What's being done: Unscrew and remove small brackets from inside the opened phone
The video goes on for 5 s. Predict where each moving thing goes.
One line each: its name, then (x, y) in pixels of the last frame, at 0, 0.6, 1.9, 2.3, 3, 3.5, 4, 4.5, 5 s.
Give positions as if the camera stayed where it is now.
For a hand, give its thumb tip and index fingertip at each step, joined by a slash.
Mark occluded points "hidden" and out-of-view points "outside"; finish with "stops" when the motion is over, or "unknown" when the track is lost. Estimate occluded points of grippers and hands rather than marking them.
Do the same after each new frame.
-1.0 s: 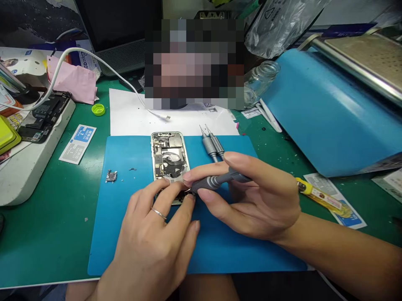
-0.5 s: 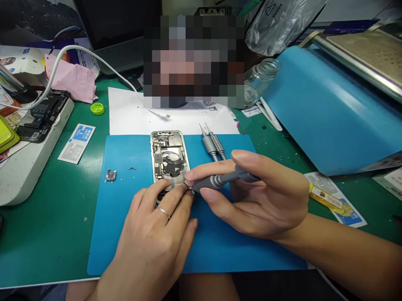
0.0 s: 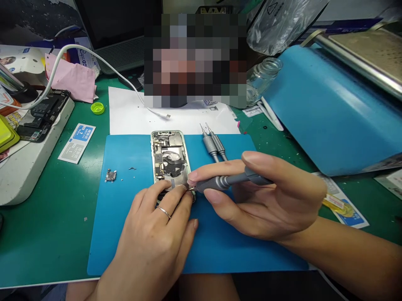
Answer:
gray precision screwdriver: (230, 181) (232, 180) (232, 159) (232, 159) (232, 161) (232, 160) (231, 160) (233, 158) (230, 159)
left hand: (190, 214)/(195, 194) (190, 214)/(194, 194) (183, 211)/(192, 191) (180, 207)/(188, 187) (178, 203)/(193, 192) (176, 202)/(189, 190) (175, 206)/(191, 190) (174, 208)/(194, 193) (198, 228)/(210, 214)
right hand: (207, 187)/(251, 149) (207, 185)/(251, 150) (210, 170)/(253, 126) (210, 169)/(256, 126) (207, 171)/(252, 132) (209, 171)/(251, 129) (208, 170)/(252, 127) stops

